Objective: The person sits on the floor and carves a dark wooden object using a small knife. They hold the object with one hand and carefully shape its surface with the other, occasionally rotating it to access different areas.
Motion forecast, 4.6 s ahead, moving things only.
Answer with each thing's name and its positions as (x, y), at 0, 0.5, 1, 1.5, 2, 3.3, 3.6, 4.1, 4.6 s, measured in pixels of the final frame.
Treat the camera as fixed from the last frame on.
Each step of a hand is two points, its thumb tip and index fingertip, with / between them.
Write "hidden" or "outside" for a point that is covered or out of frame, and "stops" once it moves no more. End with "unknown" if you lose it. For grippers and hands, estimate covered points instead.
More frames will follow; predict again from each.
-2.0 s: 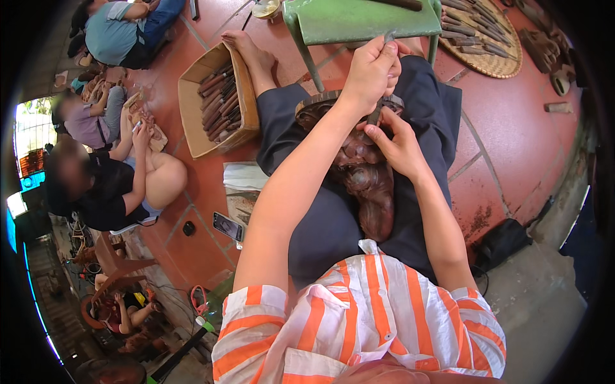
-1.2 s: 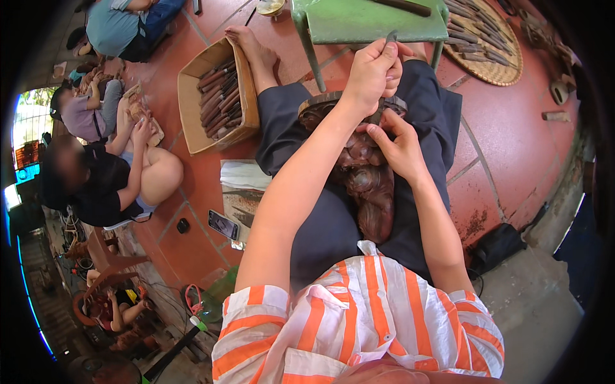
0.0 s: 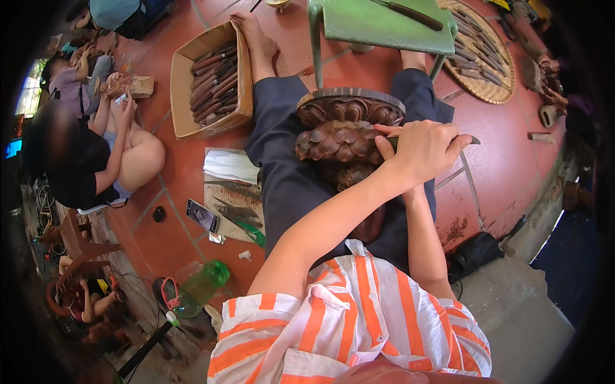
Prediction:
small carving knife: (432, 140) (433, 122) (430, 137) (429, 127) (429, 135) (432, 129) (430, 122) (425, 115) (427, 128)
left hand: (471, 139)/(447, 143) (472, 123)/(451, 132) (467, 133)/(445, 139) (468, 124)/(447, 130) (464, 128)/(445, 134) (466, 122)/(447, 127) (464, 111)/(446, 120) (465, 107)/(446, 118) (465, 115)/(445, 124)

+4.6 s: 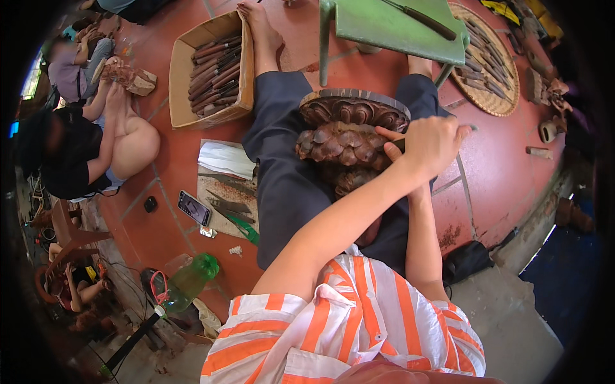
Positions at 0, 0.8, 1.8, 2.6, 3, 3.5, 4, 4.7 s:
small carving knife: (432, 137) (435, 122) (429, 117) (438, 127) (436, 124) (432, 116) (428, 106) (434, 115)
left hand: (471, 128)/(450, 135) (477, 125)/(456, 131) (466, 104)/(447, 115) (473, 118)/(454, 130) (468, 108)/(452, 122) (462, 95)/(447, 113) (459, 87)/(447, 103) (462, 95)/(452, 112)
right hand: (384, 140)/(379, 132) (386, 138)/(385, 128) (386, 132)/(389, 125) (386, 137)/(386, 130) (386, 136)/(386, 129) (382, 133)/(386, 127) (383, 131)/(395, 123) (382, 134)/(393, 129)

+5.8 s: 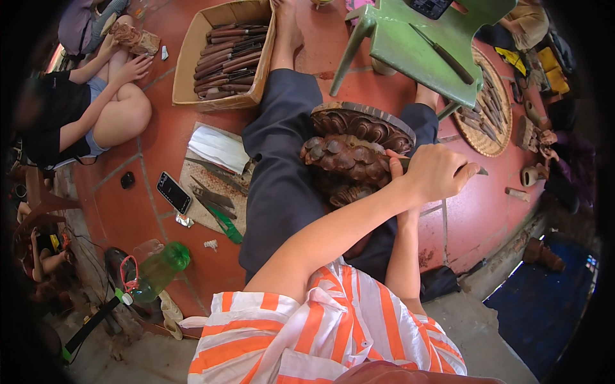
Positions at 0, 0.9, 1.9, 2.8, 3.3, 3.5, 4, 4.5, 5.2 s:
dark carved wooden statue: (351, 161) (347, 160) (348, 160) (345, 160) (343, 158) (342, 159) (340, 157) stops
small carving knife: (442, 166) (440, 150) (435, 155) (432, 145) (422, 140) (428, 137) (420, 130) (417, 126) (410, 126)
left hand: (476, 169)/(456, 174) (470, 139)/(453, 155) (467, 151)/(445, 160) (467, 134)/(446, 150) (460, 126)/(433, 143) (459, 119)/(435, 138) (448, 112)/(428, 135) (442, 106)/(426, 132) (438, 103)/(422, 131)
right hand: (390, 160)/(391, 155) (388, 155)/(400, 146) (384, 156)/(400, 148) (389, 154)/(407, 140) (386, 151)/(399, 148) (387, 149)/(397, 149) stops

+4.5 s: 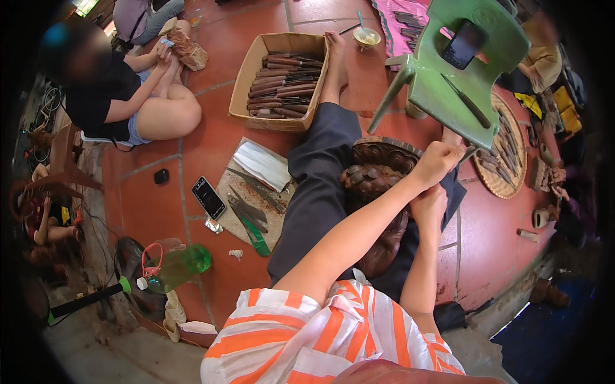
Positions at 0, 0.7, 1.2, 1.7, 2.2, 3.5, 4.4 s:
dark carved wooden statue: (375, 185) (374, 183) (373, 184) (373, 184) (374, 183) (388, 189) (389, 207)
small carving knife: (442, 162) (437, 162) (435, 160) (437, 159) (442, 162) (452, 243) (443, 195)
left hand: (463, 146)/(449, 168) (460, 143)/(446, 166) (457, 140)/(443, 166) (455, 141)/(442, 165) (462, 148)/(448, 171) (430, 226)/(440, 203) (411, 187)/(424, 152)
right hand: (414, 181)/(422, 186) (413, 182)/(420, 184) (413, 182)/(418, 184) (414, 182)/(419, 185) (416, 183)/(421, 184) (438, 225)/(435, 221) (415, 191)/(409, 184)

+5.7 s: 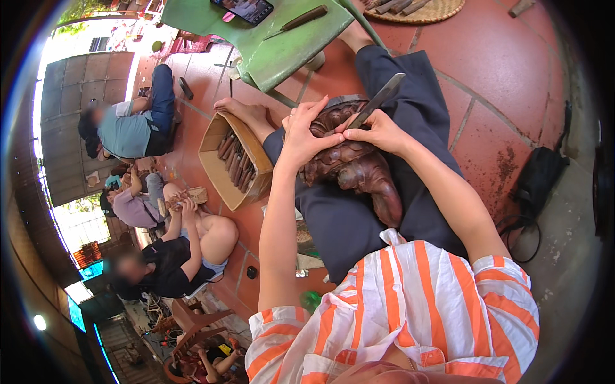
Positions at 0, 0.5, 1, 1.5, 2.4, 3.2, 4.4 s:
small carving knife: (373, 104) (388, 122) (383, 114) (384, 111) (389, 125) (394, 133) (400, 148)
left hand: (341, 137)/(325, 98) (342, 135)/(325, 96) (338, 129)/(325, 97) (341, 133)/(324, 96) (343, 139)/(319, 89) stops
right hand: (345, 133)/(341, 132) (356, 132)/(350, 133) (352, 126)/(347, 125) (352, 126)/(348, 126) (358, 133)/(350, 132) (361, 135)/(353, 133) (363, 140)/(360, 140)

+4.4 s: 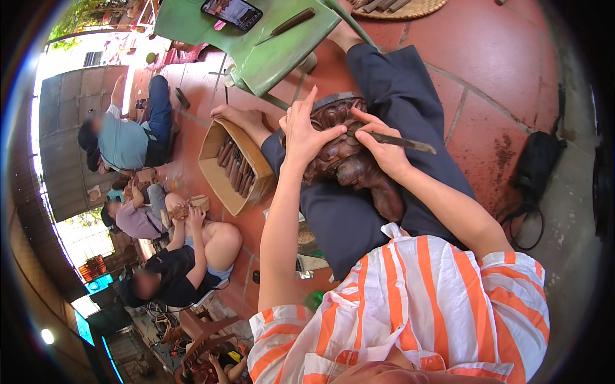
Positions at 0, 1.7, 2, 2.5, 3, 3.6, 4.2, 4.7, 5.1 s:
small carving knife: (396, 142) (394, 158) (390, 156) (391, 152) (393, 143) (392, 135) (395, 138) (393, 146) (394, 146)

